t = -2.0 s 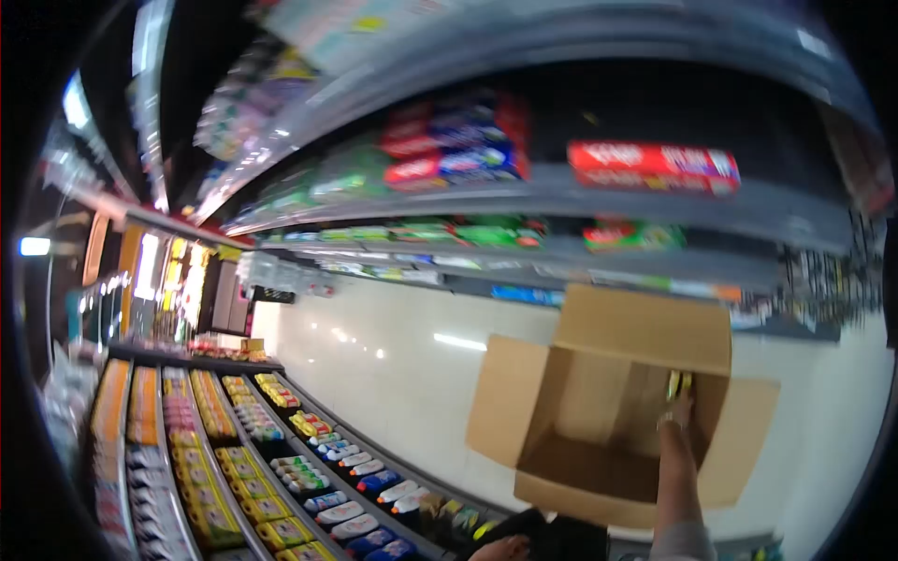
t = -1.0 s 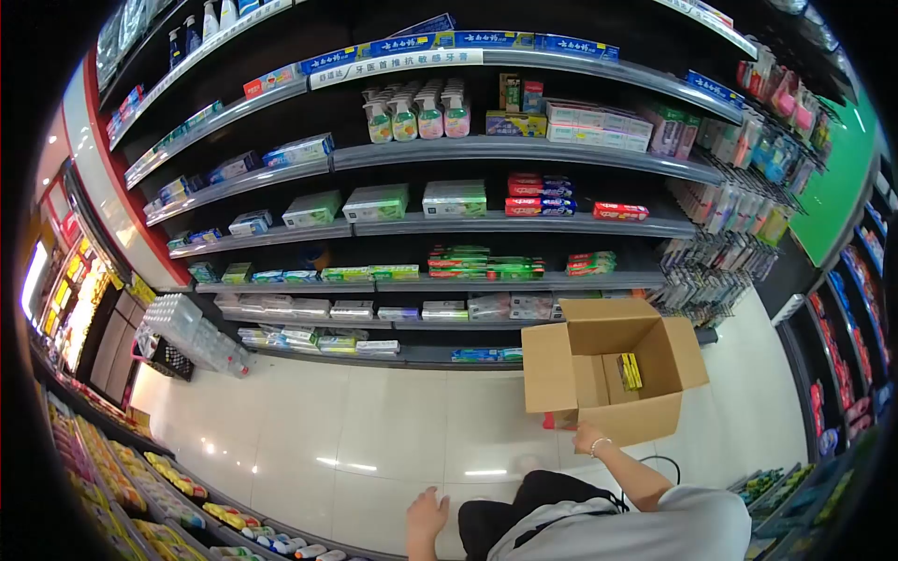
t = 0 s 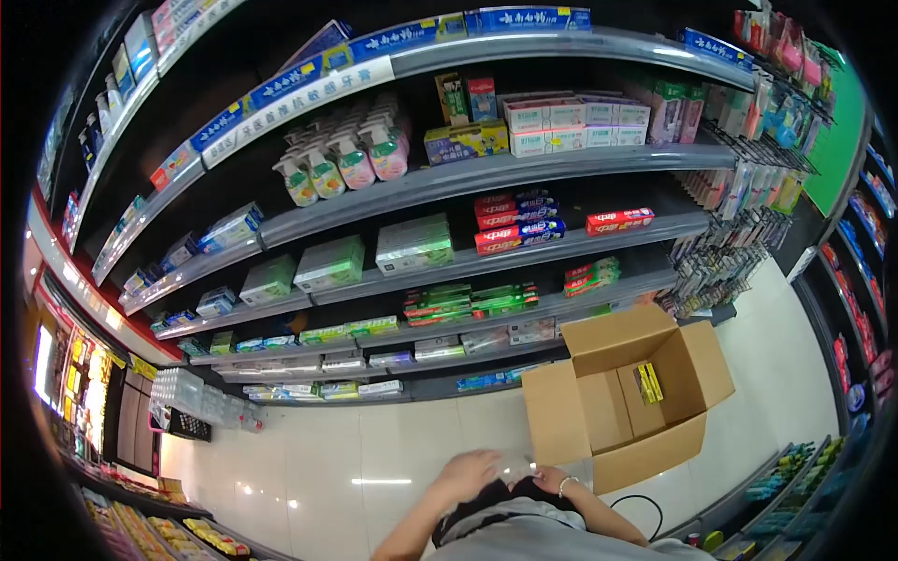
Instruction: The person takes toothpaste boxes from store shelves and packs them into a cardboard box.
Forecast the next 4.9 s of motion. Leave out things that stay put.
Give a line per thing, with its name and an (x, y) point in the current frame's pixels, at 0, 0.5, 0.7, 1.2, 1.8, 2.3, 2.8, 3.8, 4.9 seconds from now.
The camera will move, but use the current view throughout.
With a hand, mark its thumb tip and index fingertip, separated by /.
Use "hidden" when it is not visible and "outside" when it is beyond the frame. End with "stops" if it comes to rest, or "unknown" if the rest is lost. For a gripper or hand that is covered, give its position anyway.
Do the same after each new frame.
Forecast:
left hand: (496, 470)/(497, 457) (520, 335)/(536, 338) (454, 247)/(459, 257) (392, 202)/(393, 194) (400, 205)/(406, 207) (402, 197)/(415, 209) (405, 221)/(409, 220) (439, 204)/(444, 216) (529, 203)/(529, 200)
right hand: (533, 483)/(535, 476) (554, 456)/(557, 453) (552, 442)/(556, 442) (517, 422)/(525, 421) (535, 414)/(540, 412) (535, 413)/(540, 412) (536, 412)/(540, 412) (536, 415)/(541, 416) (538, 403)/(540, 403)

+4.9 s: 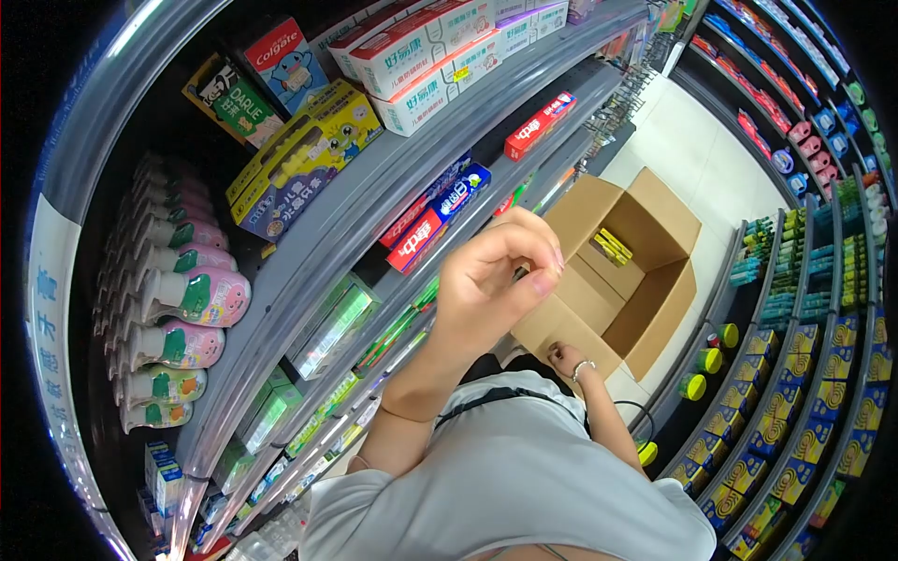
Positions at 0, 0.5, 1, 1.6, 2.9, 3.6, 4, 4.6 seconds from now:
red and white toothpaste box: (424, 45) (424, 45) (424, 45) (424, 45) (417, 383) (434, 382) (547, 386) (700, 452)
red and white toothpaste box: (441, 88) (441, 88) (441, 88) (441, 88) (441, 88) (425, 72) (618, 376) (697, 442)
left hand: (552, 279)/(552, 274) (533, 288)/(524, 282) outside outside (441, 402)/(444, 369) (449, 397)/(451, 374) (548, 396)/(549, 366) (703, 449)/(694, 420)
right hand: (552, 355)/(550, 351) (538, 339)/(538, 332) (529, 343)/(527, 333) (512, 127)/(497, 104) (394, 310)/(379, 265) (456, 81)/(434, 55) (631, 386)/(644, 337) (705, 451)/(706, 435)

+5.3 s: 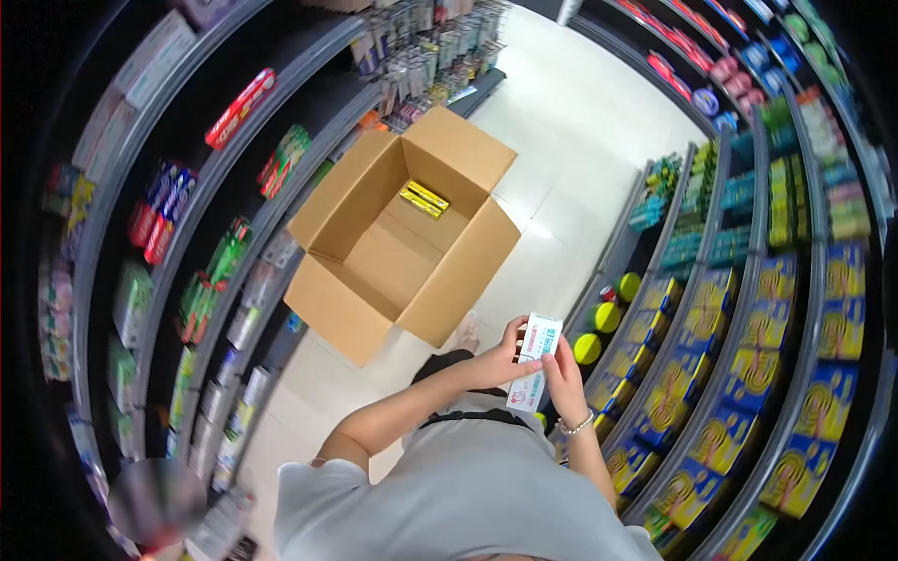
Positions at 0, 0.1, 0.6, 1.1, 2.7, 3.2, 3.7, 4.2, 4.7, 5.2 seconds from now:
red and white toothpaste box: (533, 362) (544, 334) (489, 275) (462, 213) (430, 218) (439, 226) stops
red and white toothpaste box: (542, 351) (555, 325) (489, 260) (460, 195) (438, 222) (446, 229) stops
left hand: (539, 365)/(528, 317) (550, 341)/(536, 294) (507, 282)/(466, 250) (510, 284)/(471, 281) (486, 297)/(475, 301) (487, 298)/(477, 300) (489, 294)/(478, 297) (492, 296)/(483, 300) (486, 304)/(473, 306) (458, 410)/(443, 401)
right hand: (542, 357)/(552, 329) (553, 333)/(565, 299) (495, 278)/(484, 234) (467, 216)/(441, 186) (436, 226)/(425, 227) (454, 235)/(432, 229) (441, 233)/(433, 228) (423, 218)/(421, 215) (400, 221)/(396, 221) unknown

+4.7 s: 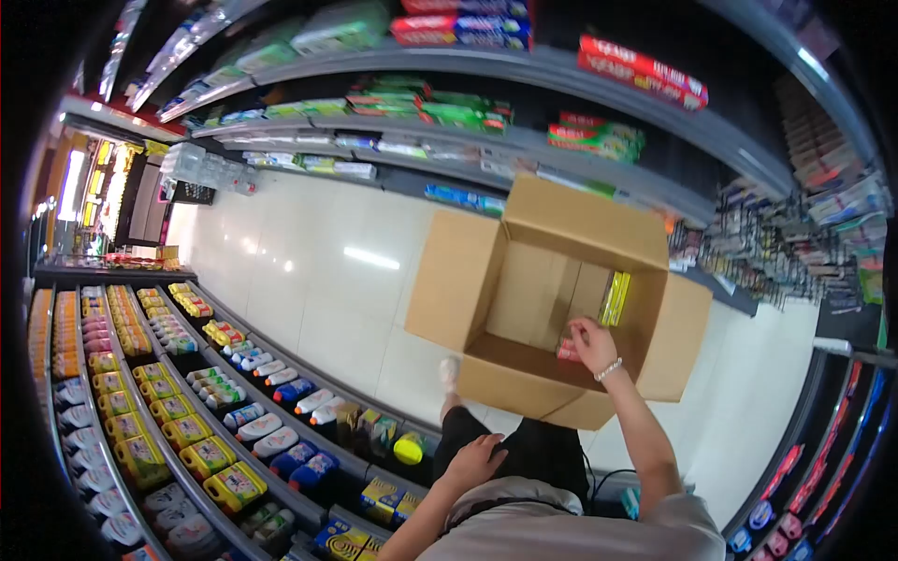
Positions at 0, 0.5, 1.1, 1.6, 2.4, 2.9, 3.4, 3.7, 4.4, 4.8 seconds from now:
pair of yellow and blue toothpaste boxes: hidden outside outside outside outside outside outside outside (401, 233) (363, 316)
left hand: (503, 453)/(499, 437) (391, 449)/(396, 429) (338, 431)/(343, 412) (306, 351)/(314, 333) (324, 235)/(343, 224) (334, 173)/(350, 168) (339, 157)/(357, 152) (341, 163)/(359, 157) (351, 190)/(372, 186) (343, 273)/(363, 267)

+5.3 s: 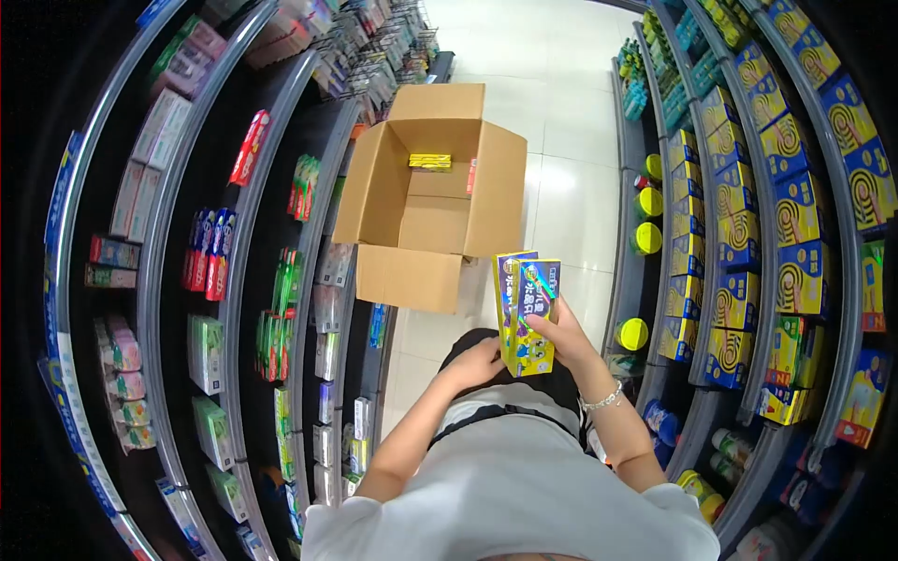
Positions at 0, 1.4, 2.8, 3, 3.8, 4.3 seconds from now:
pair of yellow and blue toothpaste boxes: (528, 314) (431, 163) (425, 174) stops
left hand: (509, 354)/(510, 339) (429, 186)/(421, 193) (521, 203)/(512, 207) (520, 203)/(511, 207) (514, 206)/(502, 210) (546, 286)/(528, 289)
right hand: (527, 317)/(524, 287) (437, 163)/(411, 141) (466, 193)/(461, 188) (466, 189)/(459, 184) (447, 179)/(446, 180) (490, 218)/(488, 222)

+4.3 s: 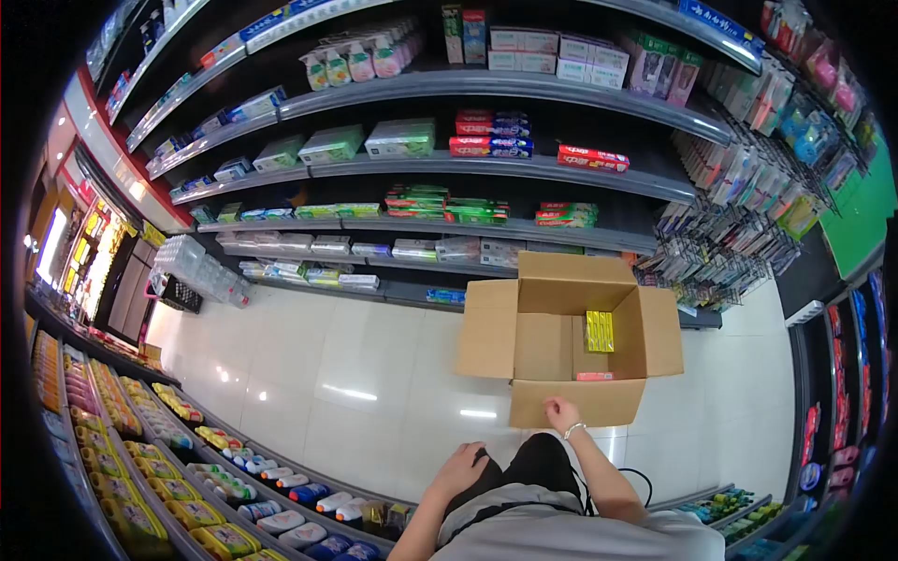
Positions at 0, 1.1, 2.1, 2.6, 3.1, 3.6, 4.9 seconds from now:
purple and white toothpaste box: (593, 53) (593, 53) (593, 53) (587, 55) (524, 63) (451, 166) (428, 262)
purple and white toothpaste box: (591, 74) (591, 74) (591, 74) (591, 74) (591, 74) (591, 74) (456, 242)
left hand: (485, 460)/(483, 445) (350, 379)/(348, 369) (411, 223)/(422, 223) (412, 210)/(422, 210) (442, 188)/(460, 174) (443, 172)/(461, 166) (424, 248)/(440, 254)
right hand: (551, 404)/(547, 402) (384, 367)/(384, 366) (514, 134)/(513, 124) (601, 56)/(591, 43) (538, 74)/(530, 47) (507, 78)/(511, 60) (457, 229)/(471, 221)

